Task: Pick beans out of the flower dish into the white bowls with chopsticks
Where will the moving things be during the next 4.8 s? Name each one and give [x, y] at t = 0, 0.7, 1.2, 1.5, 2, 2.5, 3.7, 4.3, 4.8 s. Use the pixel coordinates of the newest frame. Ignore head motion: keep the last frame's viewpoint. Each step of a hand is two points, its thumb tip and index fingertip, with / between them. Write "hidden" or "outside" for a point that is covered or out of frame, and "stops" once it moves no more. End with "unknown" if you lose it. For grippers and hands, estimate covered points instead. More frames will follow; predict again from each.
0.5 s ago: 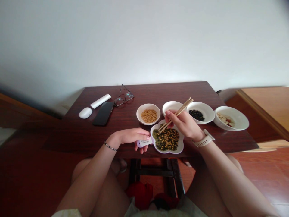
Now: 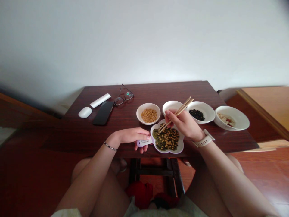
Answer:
pair of wooden chopsticks: [176, 115] [179, 112] [188, 106] [188, 106] [181, 113] [175, 116] [177, 120] [181, 123] [184, 127]
right hand: [166, 112]/[168, 123] [170, 108]/[170, 121] [185, 96]/[180, 109] [184, 97]/[178, 109] [173, 108]/[171, 120] [166, 114]/[167, 124] [170, 116]/[168, 125] [176, 118]/[172, 127] [178, 123]/[173, 129]

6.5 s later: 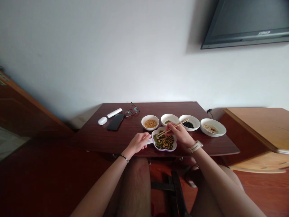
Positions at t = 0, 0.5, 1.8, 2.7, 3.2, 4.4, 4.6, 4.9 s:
pair of wooden chopsticks: [173, 127] [173, 127] [179, 123] [185, 132] stops
right hand: [167, 124]/[167, 131] [168, 123]/[167, 130] [172, 120]/[171, 125] [184, 126]/[179, 133] [184, 126]/[178, 131] [183, 128]/[178, 133] [185, 127]/[180, 133] [185, 127]/[179, 132]

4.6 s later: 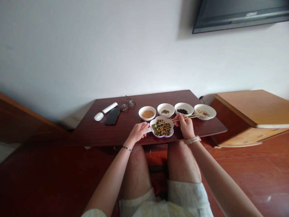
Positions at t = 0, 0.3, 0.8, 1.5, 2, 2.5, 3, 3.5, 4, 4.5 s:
pair of wooden chopsticks: [179, 119] [179, 119] [180, 119] [179, 119] [178, 118] [179, 119] [180, 118] [182, 118] [176, 109] [175, 111]
right hand: [180, 114]/[175, 119] [180, 113]/[175, 119] [182, 113]/[176, 119] [179, 113]/[175, 119] [178, 113]/[174, 119] [180, 114]/[175, 119] [180, 114]/[176, 119] [184, 113]/[181, 118] [178, 103]/[175, 109] [177, 105]/[173, 111]

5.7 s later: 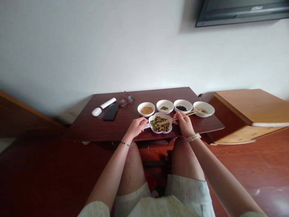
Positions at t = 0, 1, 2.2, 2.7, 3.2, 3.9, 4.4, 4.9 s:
pair of wooden chopsticks: [178, 118] [180, 118] [181, 119] [181, 120] [180, 119] [180, 119] [181, 119] [177, 103]
right hand: [178, 112]/[174, 118] [180, 113]/[176, 119] [183, 113]/[178, 119] [183, 114]/[178, 119] [182, 114]/[177, 119] [182, 114]/[178, 119] [182, 113]/[179, 119] [177, 96]/[173, 103]

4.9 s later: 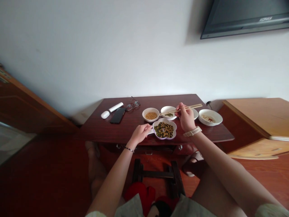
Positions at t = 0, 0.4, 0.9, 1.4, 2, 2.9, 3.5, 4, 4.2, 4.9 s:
pair of wooden chopsticks: [181, 110] [177, 107] [179, 110] [177, 116] [176, 117] [178, 115] [177, 118] [178, 117] [176, 118] [176, 114]
right hand: [181, 103]/[177, 110] [174, 102]/[170, 109] [179, 101]/[175, 110] [174, 109]/[171, 118] [172, 112]/[171, 120] [174, 110]/[173, 117] [174, 111]/[172, 120] [174, 112]/[173, 120] [173, 112]/[172, 120] [173, 108]/[173, 117]

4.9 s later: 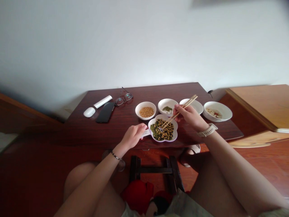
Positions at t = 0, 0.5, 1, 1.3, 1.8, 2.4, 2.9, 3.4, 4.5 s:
pair of wooden chopsticks: [179, 112] [178, 112] [175, 113] [176, 112] [170, 115] [171, 114] [172, 113] [178, 110] [194, 101]
right hand: [175, 105]/[174, 114] [173, 106]/[172, 116] [170, 106]/[170, 117] [172, 105]/[169, 115] [164, 110]/[163, 119] [167, 108]/[165, 117] [167, 107]/[166, 117] [175, 102]/[172, 112] [193, 92]/[188, 101]

